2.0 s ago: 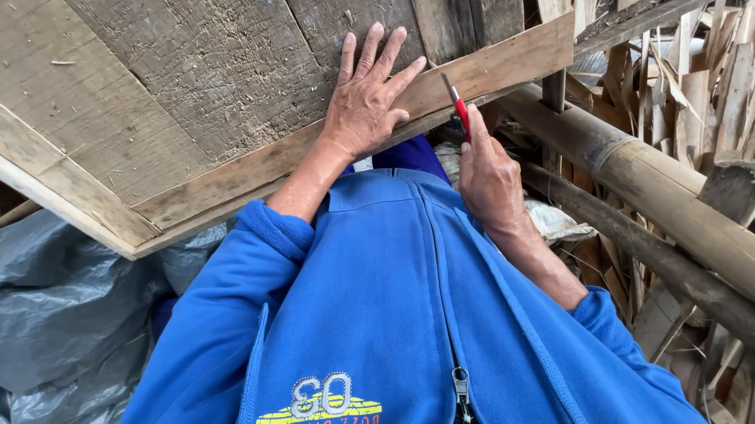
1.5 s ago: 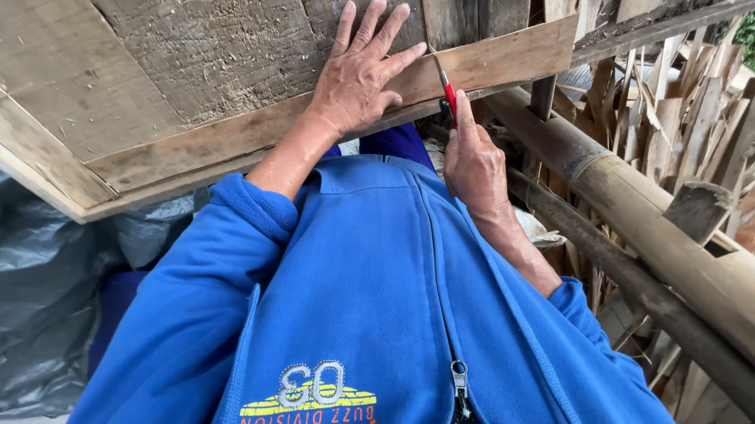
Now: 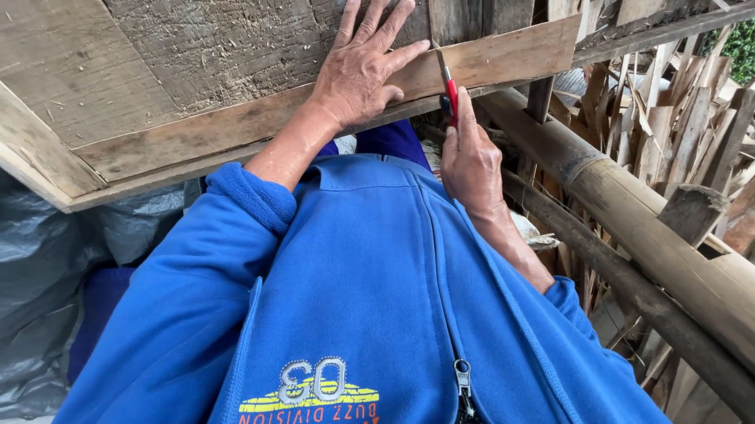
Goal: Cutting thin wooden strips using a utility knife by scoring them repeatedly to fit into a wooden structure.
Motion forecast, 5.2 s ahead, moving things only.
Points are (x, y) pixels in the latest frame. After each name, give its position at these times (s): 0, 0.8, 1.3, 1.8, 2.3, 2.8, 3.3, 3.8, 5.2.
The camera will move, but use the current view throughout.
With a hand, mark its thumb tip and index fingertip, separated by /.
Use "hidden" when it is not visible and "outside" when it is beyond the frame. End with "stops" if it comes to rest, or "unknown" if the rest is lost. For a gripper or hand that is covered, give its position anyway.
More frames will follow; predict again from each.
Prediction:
red utility knife: (449, 91) (449, 106) (459, 117) (573, 85) (382, 22) outside outside outside outside
thin tan wooden strip: (324, 106) (323, 108) (327, 105) (307, 105) outside (3, 55) outside outside outside
left hand: (401, 94)/(426, 40) (401, 95)/(426, 40) (403, 93)/(424, 44) (418, 76)/(400, 79) outside outside outside outside outside
right hand: (454, 130)/(465, 90) (453, 148)/(464, 107) (479, 150)/(470, 115) (551, 121)/(585, 55) (379, 60)/outside outside outside outside outside

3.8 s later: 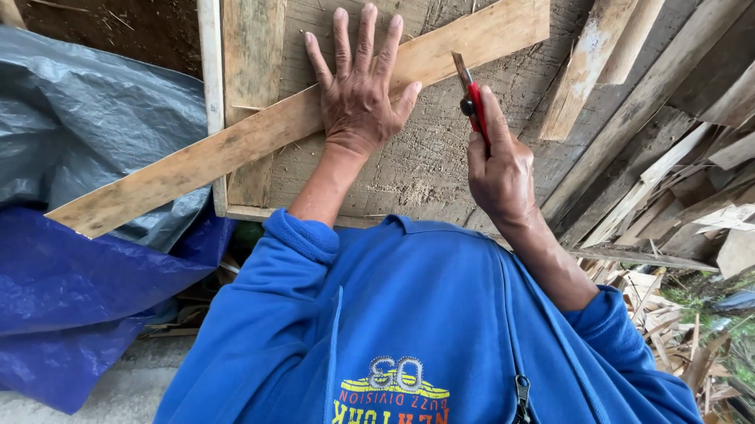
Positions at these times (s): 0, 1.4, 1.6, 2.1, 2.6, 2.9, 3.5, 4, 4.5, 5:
red utility knife: (473, 104) (428, 83) (427, 91) (440, 125) (435, 92) (430, 91) (424, 86) (426, 101) (445, 144) (493, 106)
thin tan wooden strip: (309, 112) (302, 115) (300, 117) (296, 118) (291, 119) (292, 118) (297, 119) (296, 119) (292, 124) (297, 117)
left hand: (421, 84)/(396, 19) (410, 74)/(399, 43) (409, 79)/(398, 45) (411, 79)/(398, 46) (405, 78)/(398, 45) (409, 78)/(397, 45) (406, 78)/(396, 44) (407, 78)/(395, 45) (408, 81)/(398, 44) (416, 87)/(399, 46)
right hand: (475, 133)/(490, 91) (446, 115)/(445, 71) (447, 133)/(442, 87) (452, 164)/(453, 120) (449, 128)/(450, 79) (445, 125)/(445, 77) (441, 127)/(440, 76) (445, 142)/(441, 95) (455, 177)/(450, 129) (473, 132)/(481, 122)

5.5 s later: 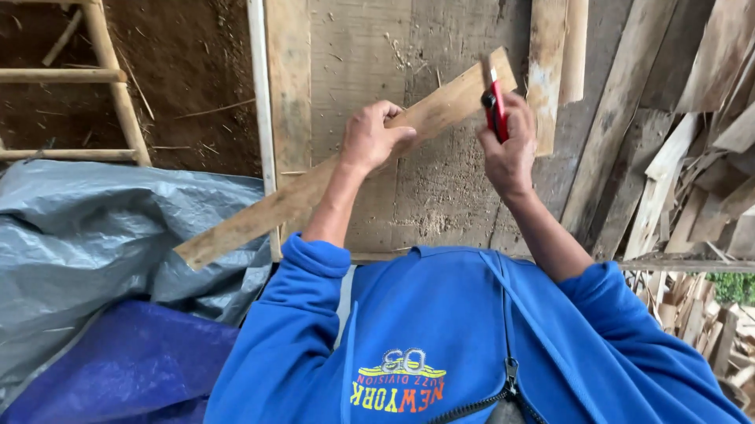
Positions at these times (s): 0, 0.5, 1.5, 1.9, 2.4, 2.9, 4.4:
red utility knife: (495, 105) (551, 87) (533, 137) (548, 144) (543, 176) (566, 150) (631, 243)
thin tan wooden strip: (348, 165) (378, 179) (351, 255) (364, 264) (364, 264) (369, 255) (477, 247)
short brown wood offcut: hidden hidden (486, 167) (493, 179) (494, 186) (498, 187) hidden
left hand: (415, 132)/(404, 116) (431, 156)/(410, 158) (425, 196)/(418, 200) (436, 219)/(426, 223) (434, 222)/(419, 225) (439, 220)/(417, 222) (601, 242)/(594, 232)
right hand: (480, 123)/(489, 121) (520, 98)/(539, 101) (513, 158)/(523, 155) (514, 169)/(528, 160) (519, 191)/(532, 191) (524, 177)/(541, 171) (588, 249)/(599, 251)

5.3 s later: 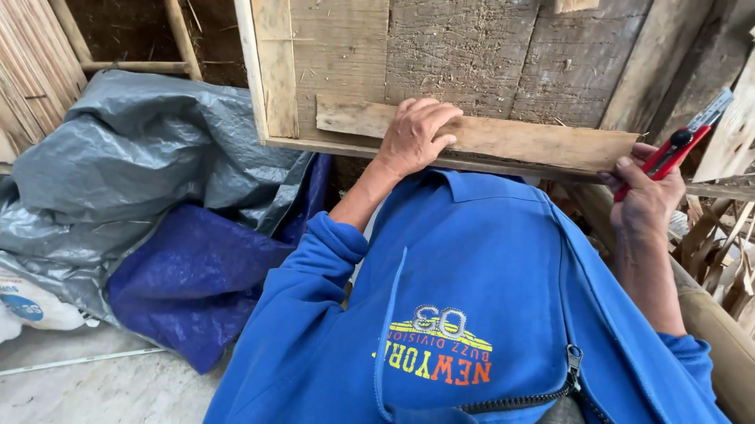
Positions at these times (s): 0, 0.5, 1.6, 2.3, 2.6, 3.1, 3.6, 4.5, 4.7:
red utility knife: (672, 150) (636, 141) (603, 134) (589, 119) (573, 125) (577, 126) (643, 108) outside outside
thin tan wooden strip: (474, 134) (454, 139) (440, 136) (432, 139) (428, 138) (430, 134) stops
left hand: (455, 142)/(458, 115) (426, 145)/(428, 119) (431, 146)/(440, 120) (425, 147)/(436, 124) (422, 147)/(433, 123) (444, 136)/(452, 89) (438, 132)/(453, 51) (477, 87)/(456, 43) (522, 54)/(502, 21)
right hand: (619, 158)/(632, 149) (595, 153)/(605, 144) (591, 155)/(598, 154) (583, 137)/(598, 138) (578, 140)/(584, 136) (598, 144)/(586, 137) (616, 123)/(625, 119) outside outside

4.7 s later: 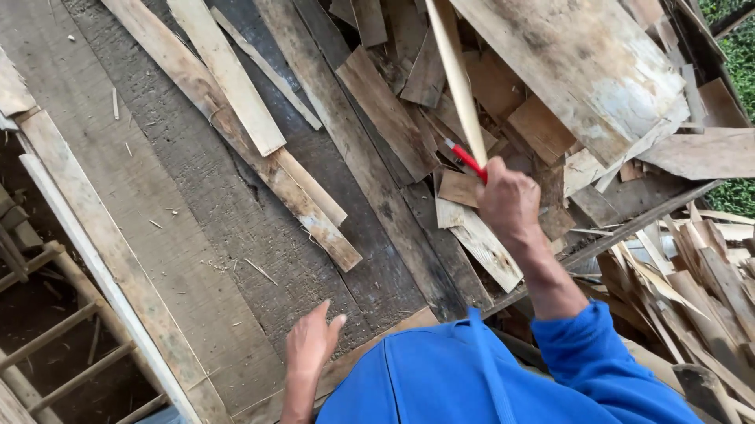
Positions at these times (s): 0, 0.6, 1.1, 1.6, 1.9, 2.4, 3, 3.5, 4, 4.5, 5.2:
red utility knife: (468, 161) (432, 245) (414, 215) (317, 277) (297, 322) (306, 342) (212, 385) (202, 362) (160, 377) (96, 396) (57, 271)
long pale wooden strip with a knot: (454, 65) (395, 89) (349, 157) (305, 266) (285, 311) (285, 343) (193, 374) (179, 348) (43, 321) outside (12, 263)
left hand: (341, 316)/(324, 301) (404, 221)/(407, 206) (329, 313)/(328, 332) outside outside outside outside outside outside outside outside
right hand: (478, 174)/(490, 181) (410, 264)/(416, 261) (392, 237)/(394, 228) (302, 310)/(306, 288) (282, 346)/(287, 331) (295, 367)/(297, 354) (195, 396)/(201, 389) (178, 372)/(192, 372) (148, 396)/(157, 389) (80, 408)/(93, 399) (37, 281)/(46, 269)

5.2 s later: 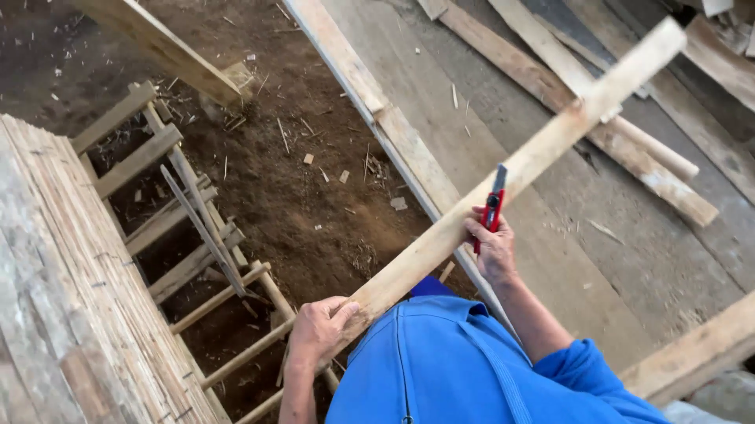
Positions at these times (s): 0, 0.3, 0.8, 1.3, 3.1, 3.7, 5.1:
red utility knife: (492, 210) (509, 153) (441, 118) (485, 163) (434, 199) (436, 176) (398, 126)
long pale wooden strip with a knot: (501, 188) (496, 135) (409, 102) (365, 103) (339, 48) (322, 34) (345, 23)
left hand: (356, 305)/(357, 306) (305, 168)/(274, 144) (260, 66)/(264, 69) (226, 11)/(223, 19) outside outside outside
right hand: (466, 223)/(475, 211) (479, 153)/(494, 147) (420, 113)/(432, 113) (469, 148)/(488, 156) (458, 187)/(447, 188) (416, 175)/(426, 175) (381, 122)/(388, 126)

